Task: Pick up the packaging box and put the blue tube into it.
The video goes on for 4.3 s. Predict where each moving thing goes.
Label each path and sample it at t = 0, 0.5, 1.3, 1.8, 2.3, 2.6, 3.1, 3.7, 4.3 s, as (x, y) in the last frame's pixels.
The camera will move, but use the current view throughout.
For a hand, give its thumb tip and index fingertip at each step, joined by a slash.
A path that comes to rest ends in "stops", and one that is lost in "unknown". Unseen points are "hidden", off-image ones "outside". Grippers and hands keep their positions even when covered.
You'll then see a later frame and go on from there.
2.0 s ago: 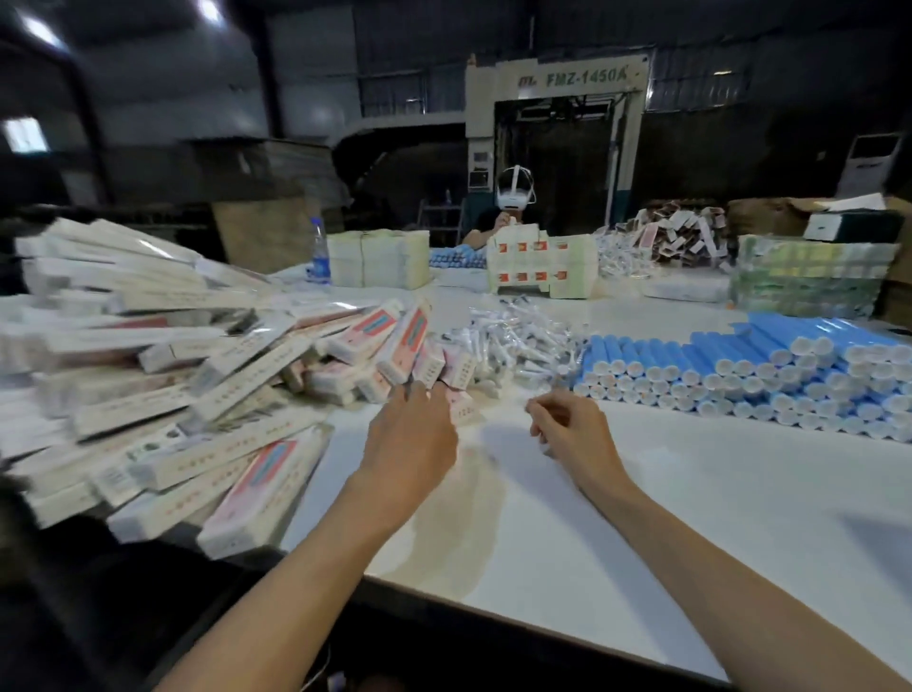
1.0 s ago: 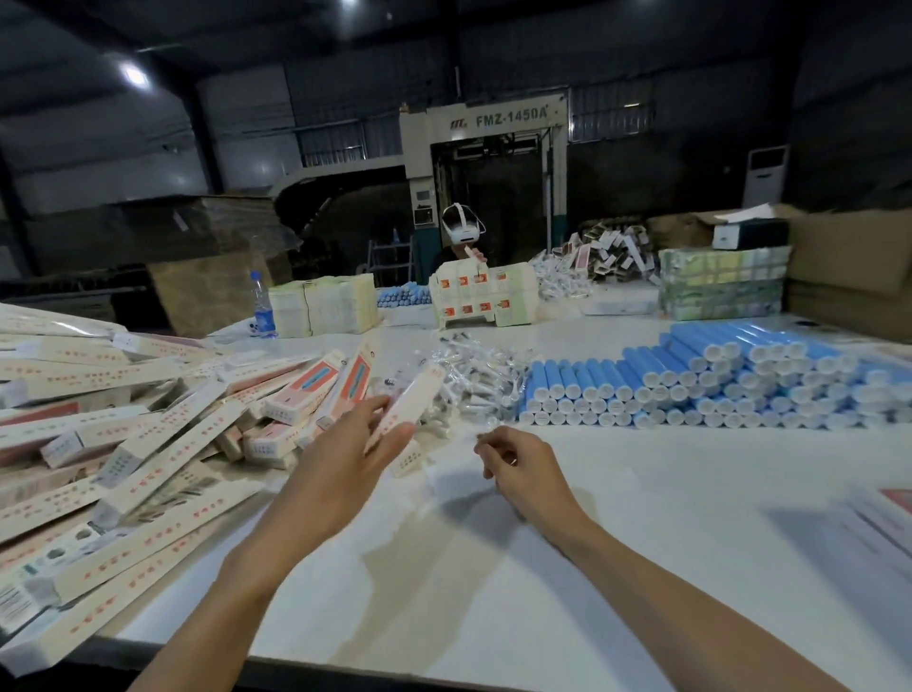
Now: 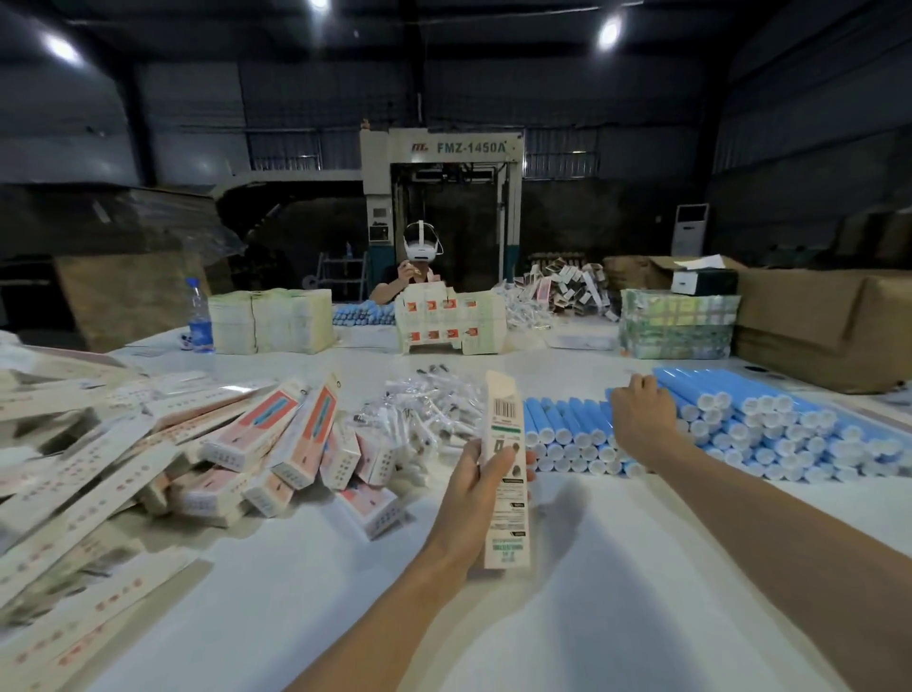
white and pink packaging box: (506, 478) (513, 479) (536, 504) (509, 493) (415, 464) (423, 465) (501, 485) (532, 501) (527, 500)
blue tube: (637, 399) (610, 385) (575, 358) (516, 395) hidden hidden hidden hidden hidden
small wrapped white brush head: hidden hidden hidden hidden (482, 479) (478, 478) (595, 395) (549, 363) hidden
left hand: (510, 452)/(513, 437) (517, 458)/(512, 443) (546, 472)/(541, 453) (514, 461)/(514, 450) (404, 431)/(403, 423) (418, 431)/(418, 425) (505, 465)/(498, 446) (547, 484)/(535, 455) (539, 474)/(533, 456)
right hand: (632, 418)/(627, 400) (624, 399)/(631, 416) (571, 348)/(593, 310) (517, 397)/(514, 380) (488, 470)/(486, 451) (487, 472)/(479, 465) (601, 407)/(584, 387) (531, 377)/(532, 352) (561, 403)/(554, 383)

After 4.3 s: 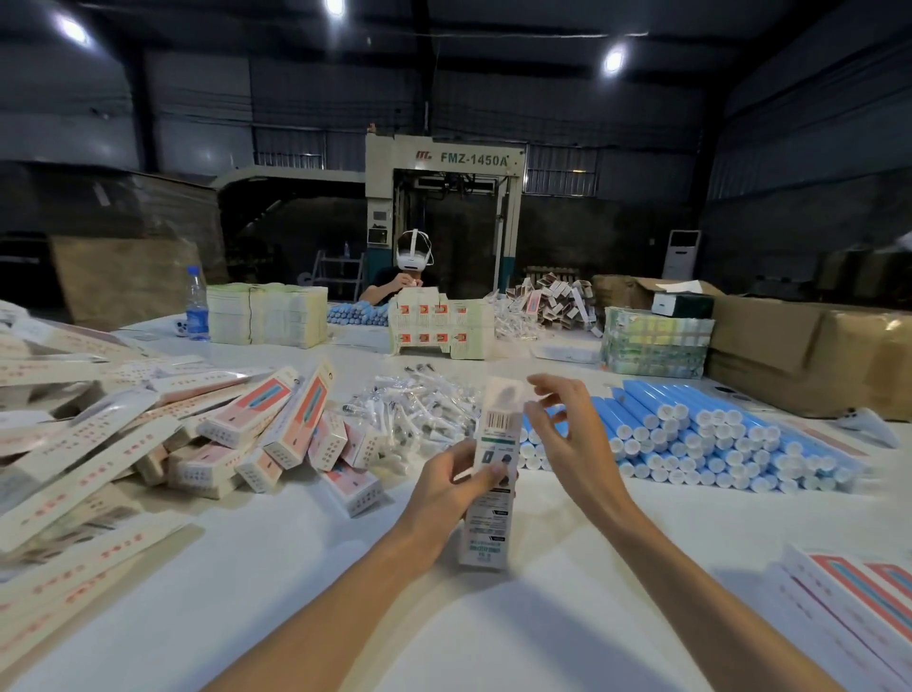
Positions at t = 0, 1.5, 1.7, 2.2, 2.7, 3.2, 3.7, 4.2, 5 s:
white and pink packaging box: (492, 482) (512, 517) (511, 516) (511, 514) (510, 516) (513, 519) (508, 529) (503, 543) (531, 518)
left hand: (506, 463)/(502, 448) (523, 490)/(507, 426) (523, 490)/(505, 426) (522, 490)/(499, 418) (523, 489)/(501, 411) (528, 493)/(505, 412) (510, 455)/(502, 428) (499, 444)/(489, 448) (498, 429)/(502, 419)
right hand: (529, 401)/(525, 384) (537, 421)/(532, 419) (530, 412)/(525, 423) (526, 428)/(530, 426) (532, 422)/(518, 427) (523, 426)/(518, 428) (517, 442)/(508, 436) (510, 447)/(501, 447) (534, 471)/(508, 460)

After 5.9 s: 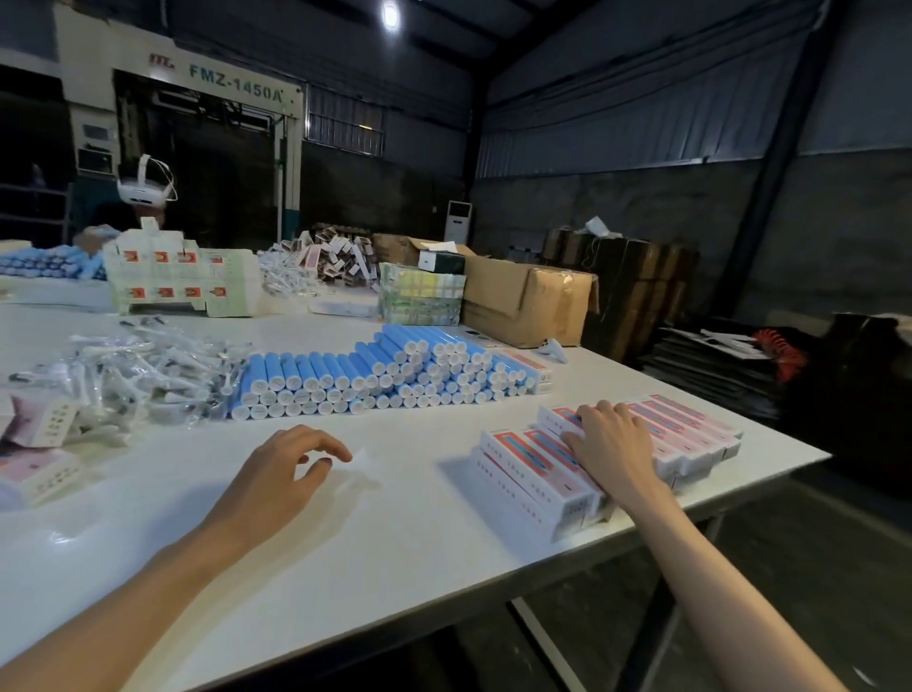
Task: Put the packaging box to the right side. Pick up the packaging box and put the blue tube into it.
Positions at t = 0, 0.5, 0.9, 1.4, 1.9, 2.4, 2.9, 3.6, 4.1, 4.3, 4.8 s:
white and pink packaging box: outside outside outside outside outside (144, 391) (142, 396) (183, 410) (174, 412) (169, 417) (50, 405)
blue tube: hidden hidden hidden hidden hidden hidden (382, 339) (299, 282) (246, 322) hidden hidden
left hand: (325, 461)/(347, 461) (301, 449)/(321, 446) outside outside (59, 448)/outside (159, 387)/(163, 379) (191, 398)/(172, 384) (237, 407)/(218, 392) (242, 404)/(214, 395) (237, 405)/(214, 392) (109, 401)/(99, 388)
right hand: (562, 427)/(578, 413) (408, 373)/(405, 380) (176, 443)/(161, 449) (176, 453)/(158, 461) (173, 455)/(159, 462) (294, 388)/(289, 380) (370, 363)/(367, 356) (259, 289)/(277, 284) (224, 313)/(245, 333) (228, 336)/(242, 331) (150, 390)/(144, 385)

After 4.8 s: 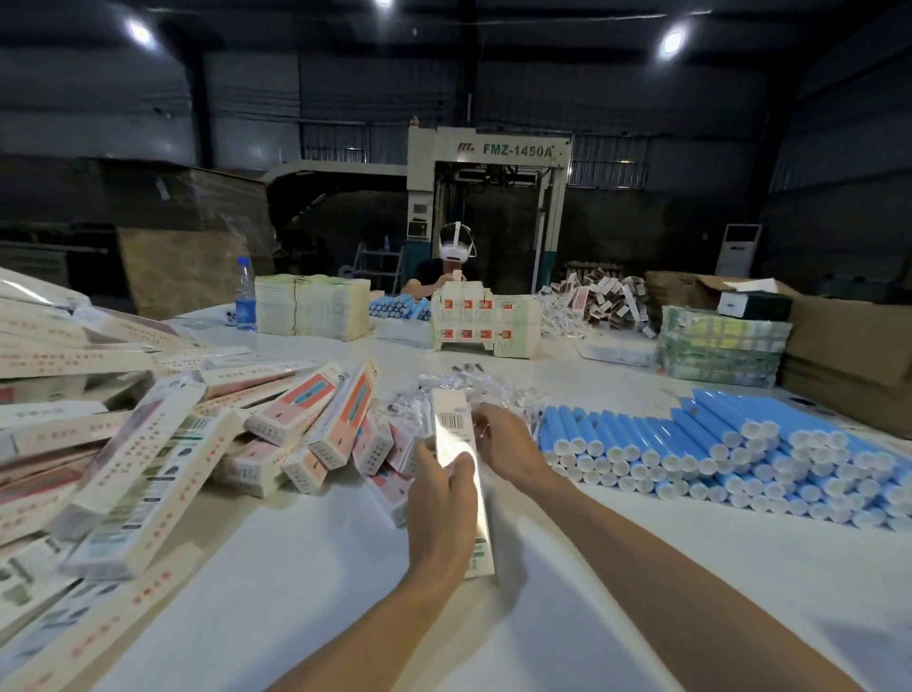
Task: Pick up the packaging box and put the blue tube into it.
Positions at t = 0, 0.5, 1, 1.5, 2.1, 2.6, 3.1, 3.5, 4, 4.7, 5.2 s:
white and pink packaging box: (463, 485) (485, 485) (559, 513) (561, 515) (559, 514) (563, 524) (564, 522) (565, 533) (566, 534) (560, 533) (541, 565)
small wrapped white brush head: (482, 424) (526, 422) (630, 389) (573, 397) hidden hidden hidden hidden hidden hidden hidden
left hand: (458, 450)/(453, 437) (481, 456)/(483, 447) (565, 487)/(539, 447) (567, 493)/(546, 451) (559, 490)/(533, 407) (559, 497)/(545, 422) (562, 501)/(544, 421) (568, 502)/(545, 420) (569, 503)/(538, 419) (567, 501)/(540, 421) (548, 458)/(540, 439)
right hand: (474, 435)/(469, 429) (520, 420)/(519, 416) (640, 382)/(640, 378) (557, 394)/(579, 387) (572, 454)/(577, 420) (574, 455)/(573, 434) (582, 389)/(557, 410) (574, 418)/(563, 411) (583, 425)/(564, 423) (579, 436)/(564, 421) (562, 453)/(554, 443)

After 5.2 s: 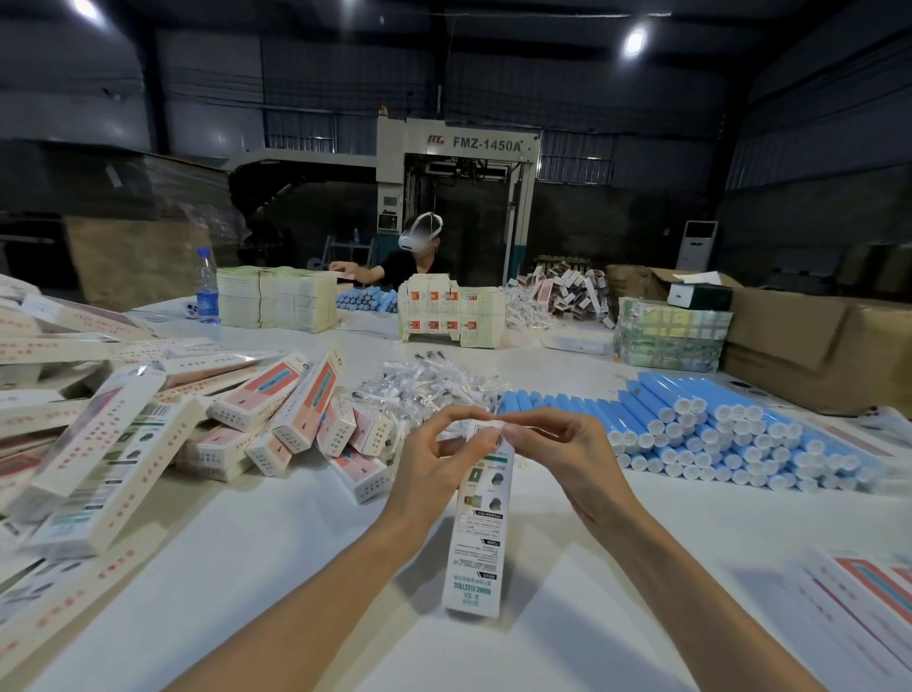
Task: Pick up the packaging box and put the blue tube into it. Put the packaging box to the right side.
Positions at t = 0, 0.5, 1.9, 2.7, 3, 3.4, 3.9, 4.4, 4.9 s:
white and pink packaging box: (480, 519) (488, 509) outside hidden hidden hidden hidden hidden hidden
white and pink packaging box: (71, 588) (71, 588) (71, 588) (71, 588) (36, 620) (227, 544) (429, 412) (456, 416) (467, 447)
blue tube: hidden hidden hidden hidden hidden hidden hidden (680, 385) (636, 363)
left hand: (494, 431)/(487, 415) (490, 422)/(482, 415) (624, 549)/(650, 554) (337, 512)/(335, 487) (104, 566)/(56, 550) (236, 561)/(210, 540) (471, 404)/(441, 410) (446, 404)/(460, 414) (488, 440)/(482, 429)
right hand: (506, 426)/(499, 418) (500, 421)/(494, 400) outside (446, 483)/(441, 496) (447, 485)/(441, 497) (445, 487)/(439, 499) (499, 462)/(487, 464) (666, 392)/(672, 387) (651, 386)/(659, 364)

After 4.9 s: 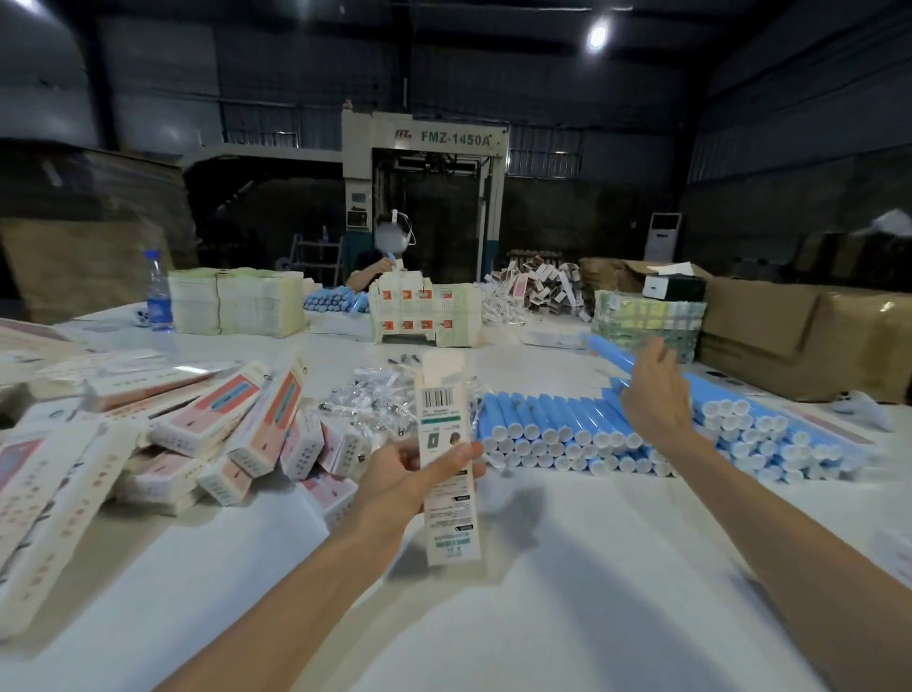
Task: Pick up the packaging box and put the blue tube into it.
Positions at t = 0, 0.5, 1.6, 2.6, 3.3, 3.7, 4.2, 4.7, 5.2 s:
white and pink packaging box: (447, 468) (457, 495) (416, 470) (468, 495) (477, 488) (529, 475) (515, 494) (529, 517) (530, 517)
blue tube: (621, 360) (502, 335) hidden hidden hidden hidden hidden hidden hidden
small wrapped white brush head: hidden hidden (478, 421) (487, 369) hidden hidden hidden hidden hidden
left hand: (470, 456)/(463, 441) (496, 478)/(473, 458) (443, 447)/(429, 433) (494, 470)/(485, 451) (491, 468)/(442, 395) (539, 453)/(506, 364) (529, 469)/(500, 401) (546, 487)/(520, 410) (544, 487)/(520, 409)
right hand: (638, 383)/(645, 359) (478, 355)/(499, 333) (499, 469)/(482, 438) (474, 374)/(486, 356) (498, 430)/(497, 392) (536, 410)/(526, 383) (527, 425)/(517, 410) (554, 403)/(557, 395) (555, 398)/(547, 400)

